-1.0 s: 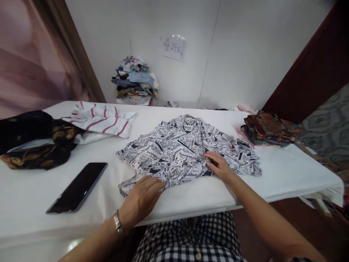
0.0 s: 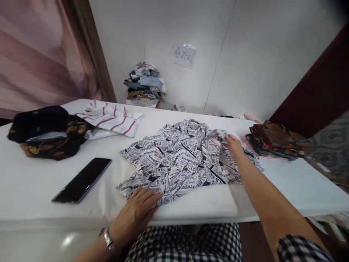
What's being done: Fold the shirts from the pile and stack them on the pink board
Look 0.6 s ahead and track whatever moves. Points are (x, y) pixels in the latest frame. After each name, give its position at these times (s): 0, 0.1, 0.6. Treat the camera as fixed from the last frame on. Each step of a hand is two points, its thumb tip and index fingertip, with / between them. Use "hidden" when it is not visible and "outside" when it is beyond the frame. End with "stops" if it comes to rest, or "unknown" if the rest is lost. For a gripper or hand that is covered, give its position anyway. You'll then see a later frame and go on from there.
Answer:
left hand: (155, 205)/(163, 195) (152, 206)/(162, 194) (154, 211)/(154, 205)

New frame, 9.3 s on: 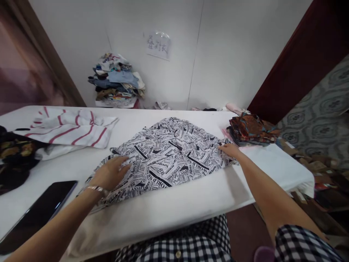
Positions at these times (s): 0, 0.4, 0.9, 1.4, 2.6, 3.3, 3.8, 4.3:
black and white newspaper-print shirt: (166, 156) (167, 153) (162, 155) (162, 155) (174, 151) (162, 156) (162, 149) (161, 157)
left hand: (130, 163)/(128, 158) (135, 153)/(136, 155) (139, 173)/(140, 164) (133, 170)/(134, 162) unknown
right hand: (218, 147)/(222, 151) (218, 140)/(218, 142) (215, 145)/(215, 145) (208, 150)/(206, 146) (207, 154)/(207, 147) (207, 153)/(209, 146) (208, 153)/(208, 147) (208, 153)/(212, 143)

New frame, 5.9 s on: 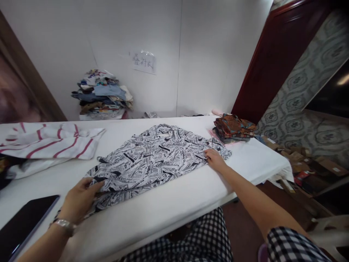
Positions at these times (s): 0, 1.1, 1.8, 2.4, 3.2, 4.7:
black and white newspaper-print shirt: (155, 160) (160, 157) (158, 166) (158, 169) (161, 169) (165, 168)
right hand: (209, 157)/(205, 157) (215, 158)/(210, 159) (216, 164)/(210, 166) (184, 138)/(180, 139) (163, 129)/(163, 129) (203, 118)/(205, 114)

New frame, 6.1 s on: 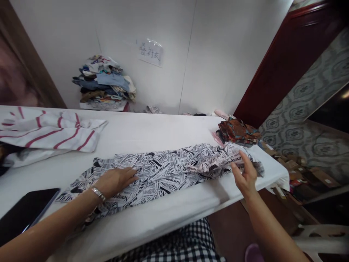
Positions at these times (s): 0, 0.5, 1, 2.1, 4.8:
black and white newspaper-print shirt: (161, 173) (156, 175) (157, 174) (163, 174) (152, 173)
right hand: (232, 163)/(239, 150) (178, 148)/(173, 147) (192, 157)/(189, 155) (199, 149)/(198, 144) (215, 148)/(214, 148)

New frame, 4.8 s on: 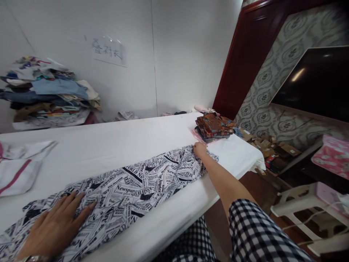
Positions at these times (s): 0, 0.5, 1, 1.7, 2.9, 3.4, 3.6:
black and white newspaper-print shirt: (128, 193) (129, 190) (128, 193) (163, 177) (166, 177) (179, 173) (179, 173)
right hand: (196, 147)/(195, 146) (178, 159)/(179, 152) (167, 171)/(166, 161) (131, 205)/(129, 191) (132, 205)/(129, 194) (135, 202)/(129, 193) (134, 204)/(132, 198)

